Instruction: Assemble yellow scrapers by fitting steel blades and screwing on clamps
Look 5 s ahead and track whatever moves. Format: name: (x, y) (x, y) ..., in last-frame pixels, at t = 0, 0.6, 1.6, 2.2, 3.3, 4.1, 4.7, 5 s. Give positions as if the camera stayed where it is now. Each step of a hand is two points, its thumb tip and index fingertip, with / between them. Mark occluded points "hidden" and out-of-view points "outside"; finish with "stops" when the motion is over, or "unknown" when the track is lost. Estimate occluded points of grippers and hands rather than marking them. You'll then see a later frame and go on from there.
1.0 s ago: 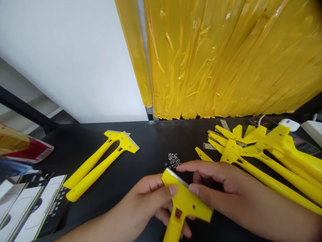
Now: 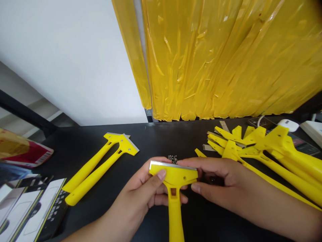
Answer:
yellow scraper with steel blade: (174, 190) (173, 188) (175, 187) (177, 186) (176, 186) (176, 185) (178, 184) (184, 187)
left hand: (167, 170)/(174, 164) (162, 168)/(165, 152) (151, 158)/(170, 152) (151, 159)/(174, 150) (162, 169)/(176, 161) (157, 168)/(176, 161) (160, 169)/(170, 158) (173, 176)/(173, 156)
right hand: (189, 184)/(176, 166) (190, 182)/(177, 163) (192, 180)/(174, 167) (194, 175)/(177, 166) (193, 183)/(175, 163) (193, 174)/(177, 166) (183, 208)/(176, 173) (193, 206)/(186, 186)

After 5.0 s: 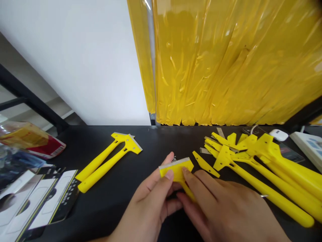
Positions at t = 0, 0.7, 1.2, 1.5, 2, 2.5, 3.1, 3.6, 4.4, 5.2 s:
yellow scraper with steel blade: (181, 179) (184, 182) (175, 186) (174, 185) (158, 175) (165, 181) (168, 187) (167, 186) (170, 186) (171, 187)
left hand: (172, 167)/(173, 154) (175, 165)/(188, 161) (174, 167)/(185, 174) (178, 172)/(189, 186) (167, 160)/(175, 173) (171, 166)/(180, 180) (173, 170)/(186, 184) (174, 171)/(182, 188) (177, 173)/(180, 192) (179, 173)/(182, 190)
right hand: (187, 194)/(183, 178) (183, 173)/(183, 183) (186, 168)/(195, 178) (185, 168)/(192, 179) (184, 178)/(181, 174) (185, 176)/(181, 180) (187, 170)/(190, 178) (188, 168)/(191, 179) (187, 171)/(192, 177) (186, 172)/(194, 179)

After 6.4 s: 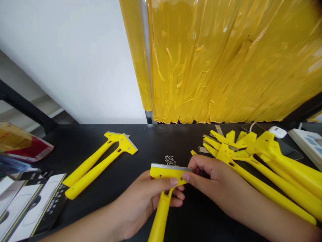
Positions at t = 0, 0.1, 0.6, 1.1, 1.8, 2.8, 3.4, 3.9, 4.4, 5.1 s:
yellow scraper with steel blade: (166, 192) (166, 192) (154, 183) (157, 185) (161, 190) stops
left hand: (179, 180)/(185, 179) (180, 181)/(185, 181) (165, 165)/(172, 179) (168, 167)/(172, 179) (177, 178)/(168, 206) (178, 183)/(173, 204) (174, 176)/(177, 191) stops
right hand: (184, 174)/(192, 183) (184, 175)/(191, 183) (186, 176)/(180, 172) (183, 171)/(181, 176) (181, 181)/(180, 190) (186, 184)/(186, 188) (211, 178)/(200, 176) (192, 175)/(202, 182) (210, 204)/(221, 221) (206, 201)/(215, 219)

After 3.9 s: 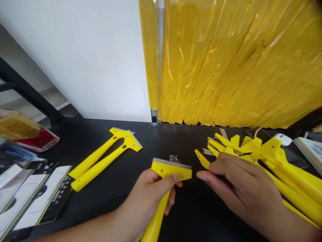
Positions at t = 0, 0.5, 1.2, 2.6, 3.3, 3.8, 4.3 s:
red-handled screwdriver: hidden (220, 197) (216, 198) (220, 184) (221, 179) (226, 180) (219, 185)
right hand: (199, 175)/(209, 182) (220, 204)/(230, 222) (216, 201)/(224, 219) (221, 188)/(231, 203) (223, 176)/(230, 194) (225, 180)/(232, 194) (218, 198)/(228, 206)

